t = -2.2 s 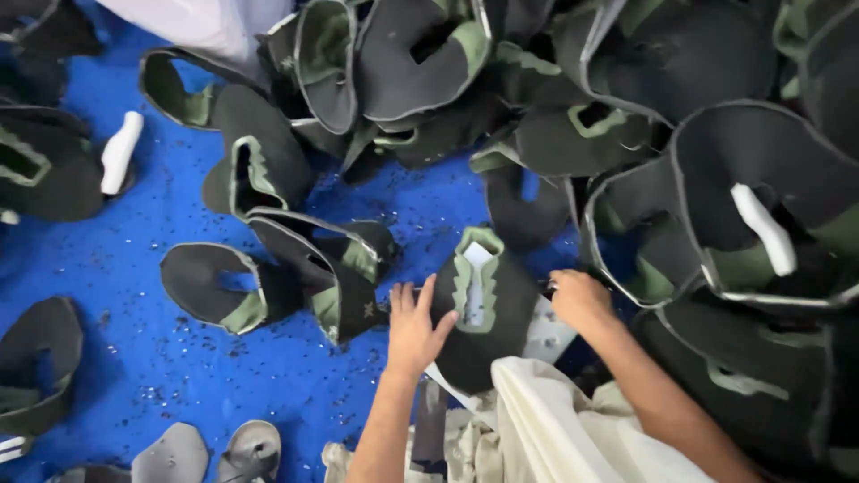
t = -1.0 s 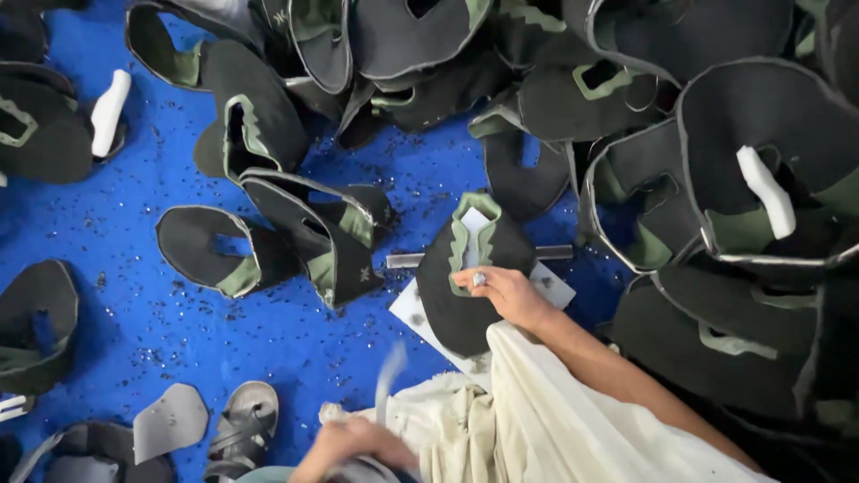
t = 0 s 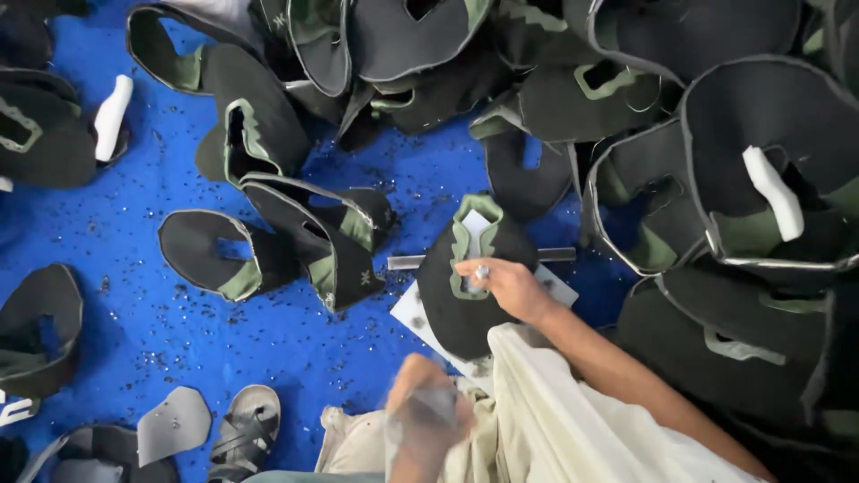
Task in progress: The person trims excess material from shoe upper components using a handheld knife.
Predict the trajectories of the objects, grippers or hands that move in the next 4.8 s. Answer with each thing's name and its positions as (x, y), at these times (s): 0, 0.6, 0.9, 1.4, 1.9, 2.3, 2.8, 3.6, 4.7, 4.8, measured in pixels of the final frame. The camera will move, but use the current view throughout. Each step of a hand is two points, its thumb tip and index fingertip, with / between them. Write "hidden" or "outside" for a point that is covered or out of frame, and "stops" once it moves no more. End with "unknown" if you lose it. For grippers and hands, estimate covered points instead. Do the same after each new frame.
flat steel blade with cloth-wrapped handle: (421, 432) (396, 465) (441, 329) (403, 441) (406, 337) (402, 423) (395, 361) (417, 353) (365, 468) (393, 426)
small metal hole punch: (482, 274) (484, 244) (493, 244) (484, 229) (492, 213) (483, 220) (459, 250) (469, 247) (462, 236) (455, 260)
left hand: (451, 415)/(426, 395) (456, 439)/(409, 424) (459, 382)/(433, 369) (442, 398)/(420, 383) (447, 396)/(417, 392) (474, 377)/(428, 350) (431, 416)/(404, 401) (446, 406)/(417, 396) (404, 428)/(382, 415) (439, 374)/(411, 368)
right hand: (479, 273)/(464, 264) (479, 253)/(470, 250) (487, 244)/(479, 251) (479, 234)/(471, 234) (495, 199)/(487, 207) (480, 226)/(468, 219) (461, 245)/(454, 248) (461, 248)/(456, 254) (454, 248)/(448, 247) (453, 256)/(442, 249)

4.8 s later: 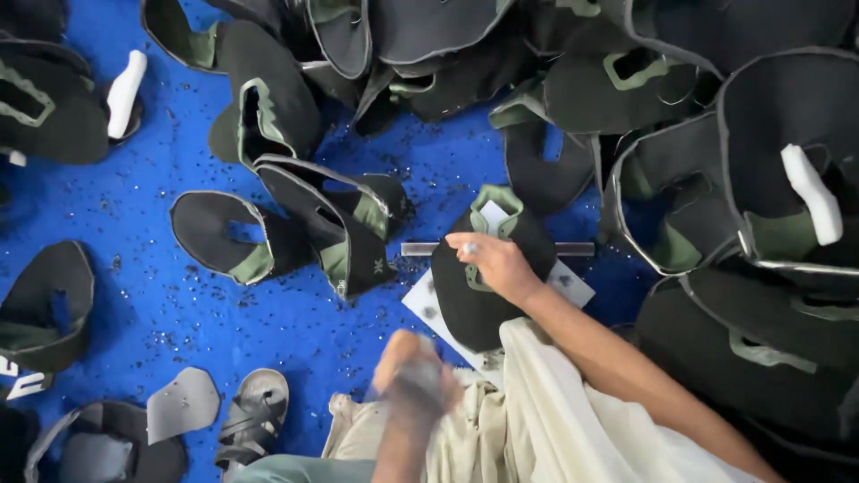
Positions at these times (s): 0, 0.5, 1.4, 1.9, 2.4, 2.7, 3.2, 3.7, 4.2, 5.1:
flat steel blade with cloth-wrapped handle: (411, 416) (315, 425) (390, 429) (426, 406) (446, 378) (446, 378) (446, 378) (446, 378) (442, 383) (438, 389)
small metal hole punch: (470, 250) (481, 208) (479, 205) (564, 195) (570, 214) (499, 244) (526, 196) (558, 140) (524, 297) (499, 244)
black and green shoe upper: (489, 272) (489, 272) (489, 272) (489, 272) outside hidden hidden hidden hidden hidden
black and green shoe upper: (329, 232) (329, 232) (329, 232) (329, 232) (329, 232) (356, 282) (481, 246) (511, 154) (492, 256) (491, 261)
left hand: (453, 365)/(424, 357) (404, 412)/(362, 403) (444, 375)/(411, 363) (425, 422)/(393, 389) (325, 194)/(275, 191) (437, 331)/(438, 312) (495, 335)/(516, 307) (463, 193)/(480, 158) (479, 350)/(500, 300) (446, 452)/(408, 396)
right hand: (469, 245)/(457, 238) (475, 208)/(470, 214) (477, 208)/(467, 205) (564, 194)/(553, 192) (554, 210)/(545, 196) (486, 250)/(472, 245) (516, 270)/(508, 266) (537, 146)/(531, 117) (537, 301)/(510, 266) (492, 254)/(492, 256)

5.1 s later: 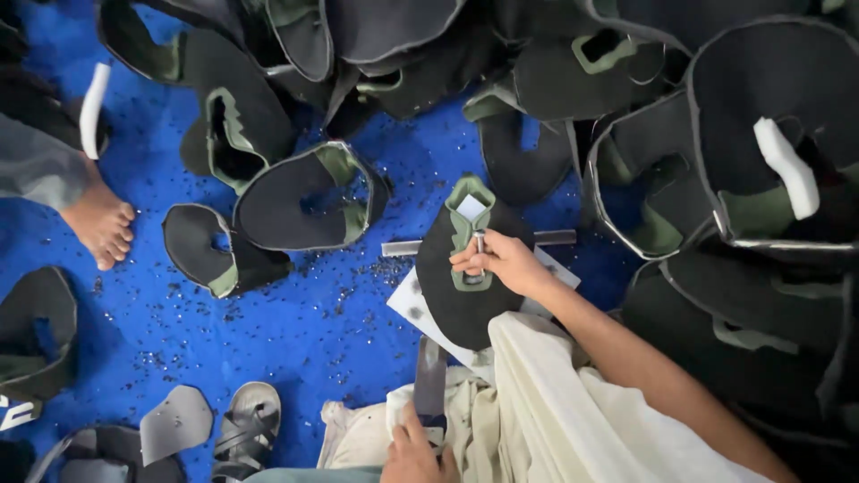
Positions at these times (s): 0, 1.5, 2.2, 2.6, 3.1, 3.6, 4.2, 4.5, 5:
flat steel blade with cloth-wrapped handle: (429, 396) outside (373, 478) (427, 325) (460, 291) (306, 435) (391, 349) outside (413, 344)
small metal hole punch: (479, 247) (477, 241) (483, 226) (500, 198) (492, 198) (483, 197) (484, 213) (454, 256) (471, 220)
left hand: (445, 457)/(403, 403) (444, 436)/(398, 417) (438, 441)/(391, 433) (458, 375)/(432, 368) (472, 351)/(443, 338) (397, 427)/(379, 418) (432, 404)/(397, 388) (423, 422)/(388, 400) (446, 399)/(419, 386)
right hand: (473, 257)/(473, 259) (476, 256)/(468, 256) (476, 238)/(468, 237) (489, 198)/(478, 207) (475, 229)/(463, 224) (474, 201)/(467, 202) (484, 203)/(477, 211) (448, 267)/(447, 268) (459, 230)/(453, 234)

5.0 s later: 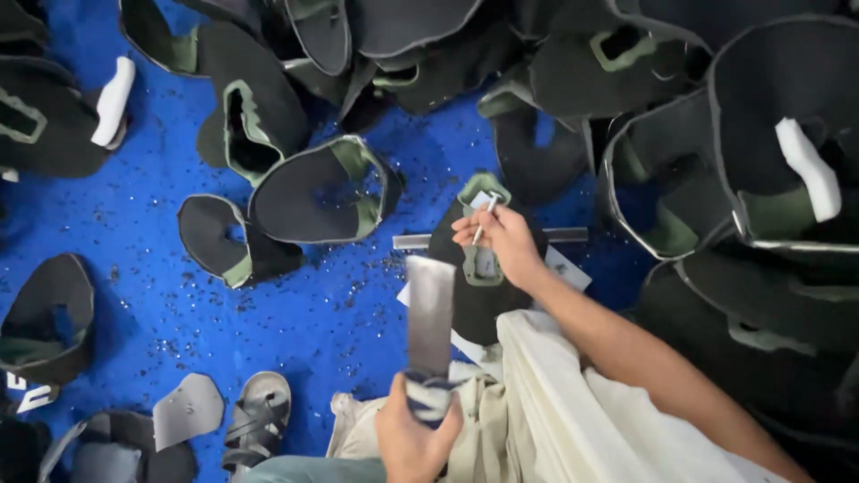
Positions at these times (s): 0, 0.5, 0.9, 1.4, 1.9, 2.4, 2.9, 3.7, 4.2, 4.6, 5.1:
flat steel blade with cloth-wrapped handle: (428, 338) (417, 371) (317, 413) (398, 324) (441, 309) (385, 440) (422, 402) (428, 390) (434, 377) stops
small metal hole punch: (485, 219) (461, 260) (473, 223) (493, 195) (478, 219) (479, 204) (561, 192) (548, 179) (536, 166) (521, 294) (515, 316)
black and green shoe upper: (323, 192) (323, 192) (323, 192) (323, 192) (323, 192) (323, 192) (323, 192) (451, 217) (473, 199) (485, 251) (487, 263)
left hand: (457, 395)/(430, 381) (445, 393)/(423, 381) (401, 432)/(397, 420) (446, 375)/(416, 367) (464, 358)/(440, 343) (440, 390)/(412, 376) (426, 433)/(396, 399) (448, 297)/(456, 278) (442, 203)/(440, 185) (459, 319)/(478, 284) (479, 343)/(497, 303)
right hand: (472, 228)/(466, 233) (463, 263)/(451, 253) (469, 219)/(465, 224) (477, 192)/(468, 200) (471, 223)/(465, 219) (469, 209)/(464, 205) (559, 187)/(549, 183) (537, 200)/(515, 201) (499, 201)/(494, 173) (540, 287)/(507, 261) (530, 311)/(506, 286)

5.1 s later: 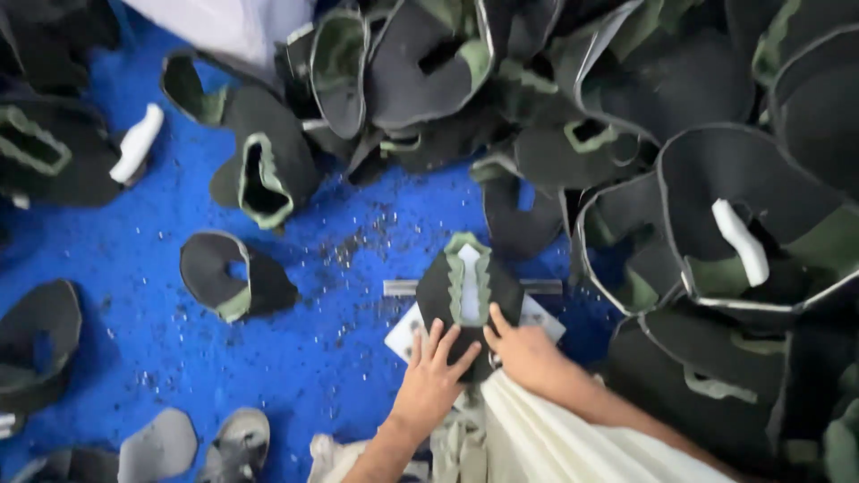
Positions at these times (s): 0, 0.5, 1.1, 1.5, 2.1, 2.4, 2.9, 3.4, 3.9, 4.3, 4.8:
flat steel blade with cloth-wrapped handle: (418, 421) (419, 426) (396, 398) (443, 362) (391, 470) (441, 354) (400, 438) (335, 394) (430, 352) (378, 444) (392, 367)
small metal hole punch: (494, 360) (482, 282) (478, 299) (488, 292) (477, 285) (499, 260) (475, 278) (482, 244) (489, 235) (478, 246) (462, 271)
left hand: (459, 384)/(477, 345) outside/(398, 434) (426, 481)/(370, 421) (459, 420)/(432, 400) (431, 460)/(378, 442) (456, 411)/(432, 403) (464, 408)/(428, 395) (441, 418)/(396, 414) (449, 405)/(424, 399) (428, 437)/(379, 409) (425, 425)/(399, 416)
right hand: (509, 354)/(486, 330) (474, 287)/(472, 287) (475, 304)/(462, 293) (481, 288)/(477, 285) (475, 292)/(463, 286) (487, 265)/(478, 269) (477, 279)/(464, 272) (475, 252)/(472, 254) (488, 223)/(483, 238) (473, 253)/(464, 250) (464, 267)/(455, 270)

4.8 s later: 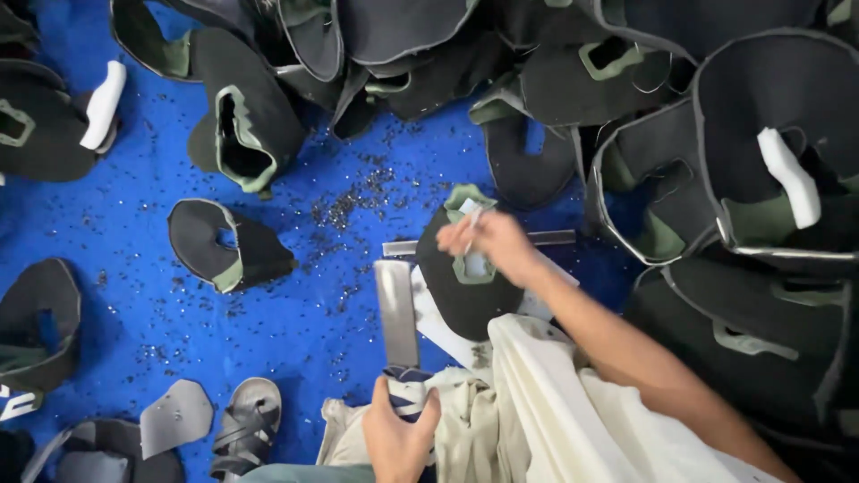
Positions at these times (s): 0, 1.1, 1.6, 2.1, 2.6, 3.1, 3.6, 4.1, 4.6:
flat steel blade with cloth-wrapped handle: (399, 338) (360, 480) (409, 344) (427, 327) (371, 435) (303, 344) (408, 351) (430, 383) (430, 383)
small metal hole punch: (471, 231) (461, 231) (468, 224) (471, 236) (457, 230) (465, 193) (547, 162) (543, 205) (491, 220)
black and green shoe upper: (472, 263) (472, 263) (472, 263) (472, 263) (472, 263) (472, 263) (472, 263) (462, 210) hidden
black and green shoe upper: (225, 246) (225, 246) (225, 246) (225, 246) (225, 246) (225, 246) (225, 246) (225, 246) (276, 275)
left hand: (437, 392)/(410, 384) (403, 441)/(382, 416) (446, 396)/(415, 389) (450, 371)/(423, 360) (431, 371)/(401, 366) (392, 409)/(362, 401) (434, 390)/(397, 362) (432, 209)/(412, 205) (356, 319)/(348, 305)
right hand: (473, 227)/(464, 231) (454, 248)/(448, 252) (460, 222)/(456, 227) (458, 223)/(451, 224) (455, 235)/(444, 223) (457, 196)/(453, 200) (528, 174)/(513, 177) (534, 218)/(525, 205) (491, 227)/(474, 235)

